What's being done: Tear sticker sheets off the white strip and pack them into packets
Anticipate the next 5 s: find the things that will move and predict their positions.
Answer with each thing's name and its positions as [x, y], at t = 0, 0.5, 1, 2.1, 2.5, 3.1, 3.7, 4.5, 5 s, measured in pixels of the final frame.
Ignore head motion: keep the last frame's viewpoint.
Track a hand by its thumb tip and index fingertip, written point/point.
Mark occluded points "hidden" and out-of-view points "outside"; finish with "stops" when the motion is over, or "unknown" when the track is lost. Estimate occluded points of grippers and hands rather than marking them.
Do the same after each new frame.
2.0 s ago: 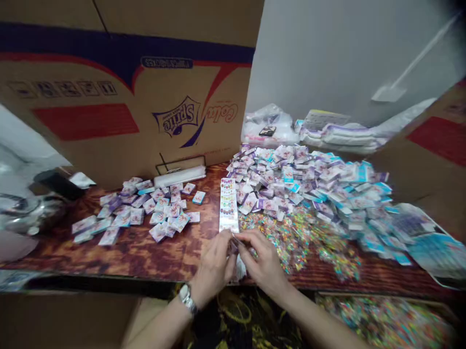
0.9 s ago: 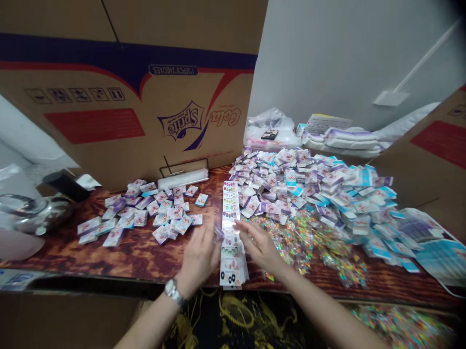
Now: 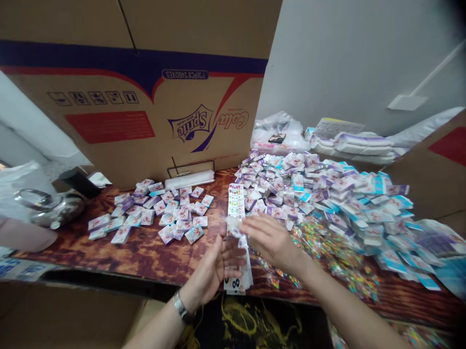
small purple and white packet: hidden hidden hidden hidden [280, 205] [241, 237] [231, 238] [232, 245] [233, 243]
white sticker sheet: [235, 238] [240, 251] [232, 248] [238, 247] [234, 241] [251, 252] [244, 238] [243, 238] [247, 225]
left hand: [222, 235]/[243, 242] [241, 257]/[250, 256] [225, 235]/[242, 240] [232, 253]/[237, 247] [238, 246]/[237, 234] [252, 252]/[252, 231] [238, 248]/[240, 241] [243, 257]/[241, 241] [241, 254]/[235, 234]
right hand: [248, 240]/[236, 229] [253, 234]/[242, 227] [243, 268]/[230, 255] [240, 251]/[238, 255] [272, 216]/[272, 218] [258, 248]/[256, 251] [259, 241]/[252, 232] [257, 231]/[258, 233] [257, 224]/[256, 217]

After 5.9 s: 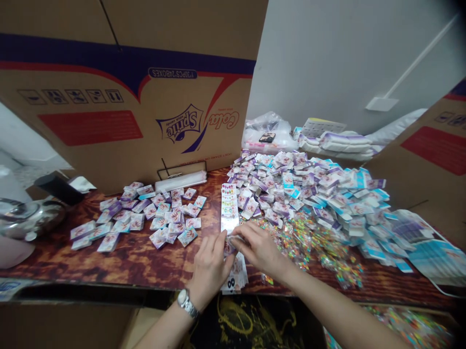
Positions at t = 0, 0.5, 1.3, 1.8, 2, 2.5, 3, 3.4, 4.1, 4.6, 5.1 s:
white sticker sheet: hidden hidden hidden hidden hidden [231, 213] [231, 213] [231, 213] [230, 239] [230, 237] [219, 253]
left hand: [229, 251]/[228, 231] [228, 250]/[230, 231] [233, 252]/[233, 238] [228, 254]/[235, 239] [228, 255]/[233, 238] [227, 254]/[227, 233] [226, 255]/[223, 231] [200, 224]/[191, 206] [234, 264]/[237, 252] [242, 272]/[244, 261] [219, 231]/[233, 238]
right hand: [235, 239]/[232, 238] [235, 242]/[233, 240] [246, 243]/[242, 237] [241, 247]/[235, 238] [239, 245]/[233, 240] [238, 246]/[231, 244] [237, 256]/[231, 233] [231, 229]/[229, 206] [233, 220]/[229, 218] [232, 225]/[227, 221] [248, 281]/[232, 277]

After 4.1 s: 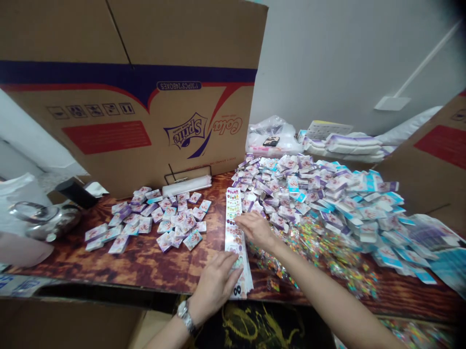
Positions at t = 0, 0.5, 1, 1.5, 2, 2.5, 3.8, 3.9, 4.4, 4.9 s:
small purple and white packet: hidden hidden hidden hidden hidden hidden [238, 230] [230, 236] [230, 244] [223, 244]
white sticker sheet: [234, 241] [233, 240] [221, 255] [228, 256] [228, 250] [230, 246] [239, 239] [240, 239] [242, 243] [235, 242]
left hand: [238, 268]/[240, 255] [246, 275]/[248, 265] [223, 234]/[237, 241] [235, 252]/[241, 251] [229, 244]/[234, 251] [231, 253]/[230, 248] [244, 244]/[236, 225] [237, 242]/[233, 225] [233, 251]/[241, 240] [226, 246]/[232, 238]
right hand: [237, 223]/[233, 221] [236, 228]/[231, 224] [250, 283]/[234, 279] [245, 251]/[232, 245] [235, 264]/[226, 263] [232, 248]/[232, 251] [252, 227]/[248, 232] [242, 241]/[239, 247] [248, 236]/[245, 241] [269, 254]/[271, 251]

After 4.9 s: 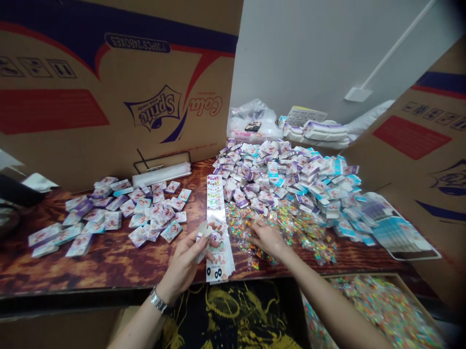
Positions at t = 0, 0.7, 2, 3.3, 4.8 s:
small purple and white packet: [204, 236] [208, 236] [206, 253] [218, 243] [214, 245]
tiny clear bag of colorful pieces: [252, 231] [225, 224] hidden hidden hidden
left hand: [207, 237]/[214, 227] [210, 242]/[218, 231] [200, 225]/[216, 232] [211, 250]/[220, 228] [211, 253]/[217, 235]
right hand: [250, 238]/[252, 235] [223, 226]/[224, 220] [218, 243]/[214, 234] [223, 239]/[217, 236] [218, 236]/[215, 233]

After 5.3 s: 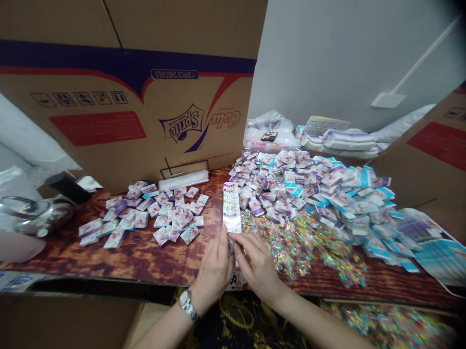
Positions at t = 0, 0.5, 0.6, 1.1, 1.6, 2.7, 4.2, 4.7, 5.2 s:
small purple and white packet: [231, 247] [215, 233] [182, 213] [162, 225] [137, 240] stops
small purple and white packet: hidden hidden hidden hidden hidden hidden hidden [247, 196] [240, 232]
white sticker sheet: [232, 211] [232, 211] [232, 211] [231, 235] [231, 235] [231, 244] [232, 240] [232, 239] [235, 237]
left hand: [227, 252]/[227, 228] [213, 239]/[213, 216] [200, 222]/[194, 201] [235, 268]/[238, 247] [235, 266]/[238, 246] [223, 242]/[240, 248] [231, 249]/[231, 241] [237, 246]/[237, 239] [244, 241]/[237, 217]
right hand: [238, 247]/[228, 237] [231, 240]/[227, 218] [233, 227]/[231, 207] [230, 236]/[227, 215] [230, 227]/[227, 217] [244, 233]/[235, 228] [235, 245]/[235, 249] [247, 199]/[247, 202] [249, 232]/[246, 233]

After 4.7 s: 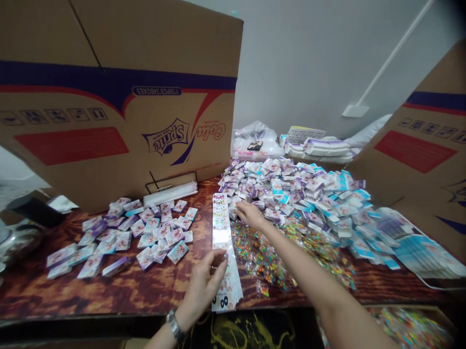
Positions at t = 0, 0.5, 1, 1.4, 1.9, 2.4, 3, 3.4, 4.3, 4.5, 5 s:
small purple and white packet: [235, 207] [228, 246] [223, 260] [218, 259] [216, 258] [220, 259] [223, 255] [223, 257] [220, 266] [216, 265] [218, 255]
white sticker sheet: [219, 256] [222, 254] [226, 252] [228, 250] [227, 249] [227, 247] [230, 243] [230, 246] [231, 245] [228, 252] [228, 248]
tiny clear bag of colorful pieces: hidden hidden hidden [262, 259] [257, 257] [235, 243] [236, 242] [242, 239] hidden hidden [234, 247]
left hand: [226, 262]/[227, 254] [233, 256]/[225, 231] [224, 270]/[226, 249] [219, 266]/[219, 245] [217, 267]/[217, 246] [221, 269]/[222, 246] [225, 263]/[227, 243] [226, 265]/[226, 242] [225, 274]/[227, 250] [219, 275]/[223, 248] [218, 267]/[219, 239]
right hand: [235, 210]/[236, 212] [237, 246]/[234, 248] [230, 247]/[230, 254] [259, 266]/[260, 262] [256, 262]/[259, 261] [228, 241]/[226, 238] [233, 250]/[226, 234] [239, 239]/[234, 229] [241, 248]/[234, 251] [241, 253]/[234, 261] [235, 245]/[237, 248]

